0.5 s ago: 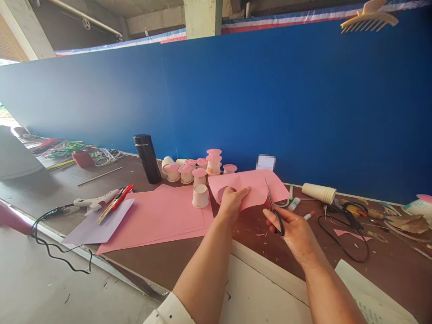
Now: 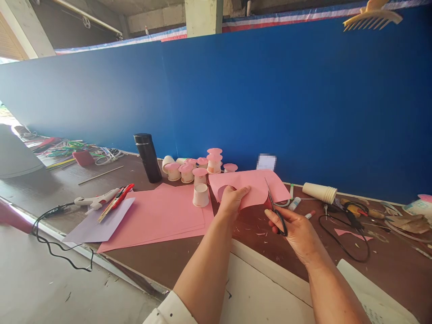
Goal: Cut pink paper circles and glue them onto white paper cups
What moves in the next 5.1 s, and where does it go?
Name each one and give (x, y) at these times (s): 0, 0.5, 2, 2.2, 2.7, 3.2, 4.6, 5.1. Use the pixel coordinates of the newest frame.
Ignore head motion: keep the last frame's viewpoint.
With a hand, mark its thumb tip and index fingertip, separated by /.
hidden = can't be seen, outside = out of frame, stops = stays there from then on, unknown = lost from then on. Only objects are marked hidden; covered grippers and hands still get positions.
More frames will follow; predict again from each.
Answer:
black-handled scissors: (275, 210) (277, 213) (277, 214) (277, 214) (278, 214) (279, 217) stops
left hand: (251, 184)/(241, 188) (251, 186)/(241, 188) (254, 190)/(241, 192) (255, 190)/(244, 192) (256, 190)/(246, 191) (256, 192)/(246, 193) (257, 192)/(248, 190) (258, 194)/(252, 192)
right hand: (265, 210)/(263, 211) (269, 214)/(266, 218) (268, 215)/(264, 214) (269, 215)/(267, 220) (269, 216)/(268, 223) (270, 217)/(266, 219) (271, 220)/(267, 209) (272, 220)/(267, 211)

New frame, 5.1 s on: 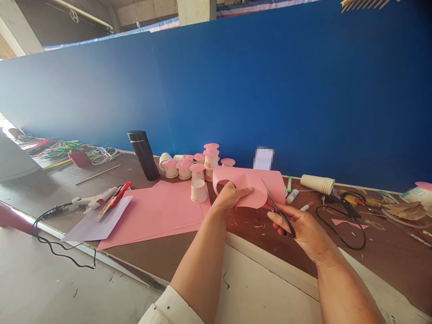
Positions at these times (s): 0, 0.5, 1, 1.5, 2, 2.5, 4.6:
pink paper sheet with circular cutout: (251, 183) (251, 182) (252, 184) (253, 184) (254, 185) (256, 187) (258, 190)
black-handled scissors: (277, 211) (279, 211) (281, 214) (281, 214) (283, 216) (284, 217) (288, 222)
left hand: (255, 187)/(249, 186) (256, 187)/(249, 185) (257, 189)/(253, 188) (257, 189)/(252, 188) (258, 191)/(249, 189) (260, 194)/(247, 190) (259, 198)/(243, 194)
right hand: (269, 212)/(264, 204) (271, 212)/(265, 207) (273, 215)/(267, 209) (273, 217)/(267, 211) (275, 219)/(269, 213) (276, 220)/(269, 213) (279, 226)/(274, 226)

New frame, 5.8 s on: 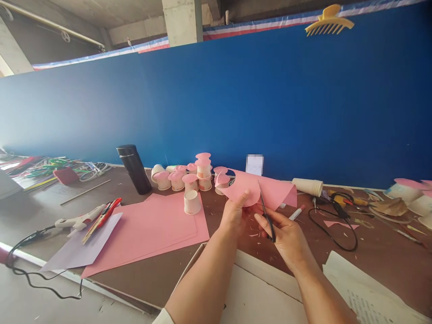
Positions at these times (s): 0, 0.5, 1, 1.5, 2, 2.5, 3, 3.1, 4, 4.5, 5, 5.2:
right hand: (255, 214)/(252, 208) (257, 215)/(254, 209) (257, 215)/(258, 223) (257, 215)/(259, 223) (257, 214)/(256, 220) (257, 215)/(256, 213) (259, 217)/(257, 212) (259, 217)/(257, 211) (259, 221)/(255, 215) (258, 217)/(255, 213) stops

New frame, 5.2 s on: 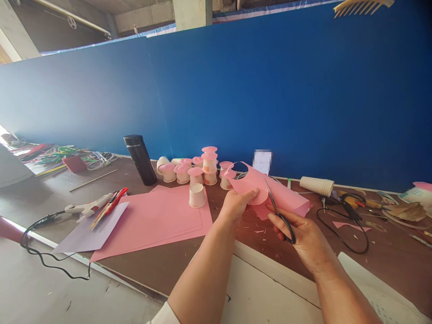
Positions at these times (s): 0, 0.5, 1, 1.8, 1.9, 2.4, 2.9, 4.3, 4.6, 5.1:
left hand: (260, 188)/(256, 186) (260, 188)/(256, 187) (259, 189)/(255, 186) (260, 190)/(256, 185) (261, 191)/(257, 186) (261, 192)/(258, 188) (262, 191)/(259, 188) (268, 190)/(267, 197) stops
right hand: (270, 212)/(265, 207) (269, 213)/(265, 209) (268, 214)/(264, 210) (268, 214)/(264, 203) (267, 213)/(265, 202) (268, 213)/(265, 212) (269, 215)/(269, 224) (268, 211)/(264, 212) (266, 213)/(262, 210) (266, 212)/(263, 215)

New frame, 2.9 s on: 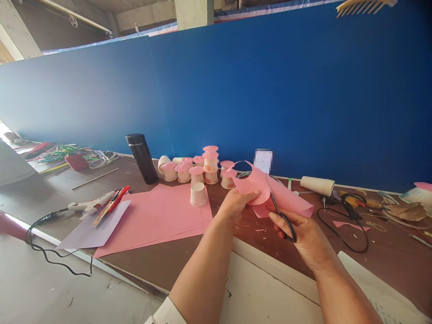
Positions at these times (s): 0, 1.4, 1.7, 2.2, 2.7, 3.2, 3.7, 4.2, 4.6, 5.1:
left hand: (263, 190)/(259, 187) (269, 189)/(268, 196) (267, 189)/(265, 195) (267, 192)/(265, 197) (268, 192)/(267, 198) (269, 192)/(267, 199) (268, 192)/(267, 199) (267, 190)/(263, 197) stops
right hand: (269, 213)/(270, 222) (269, 209)/(265, 211) (267, 212)/(263, 209) (267, 211)/(263, 214) (269, 211)/(264, 207) (268, 211)/(264, 208) (269, 212)/(265, 208) (268, 212)/(263, 208) (267, 212)/(267, 197) (267, 211)/(262, 208)

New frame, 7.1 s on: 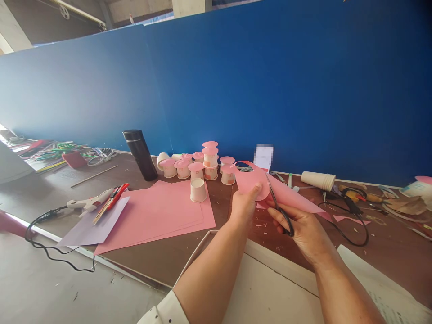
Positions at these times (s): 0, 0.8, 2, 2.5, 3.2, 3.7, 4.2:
pink paper sheet with circular cutout: (279, 193) (279, 193) (276, 192) (274, 189) (285, 191) (290, 193) (294, 191)

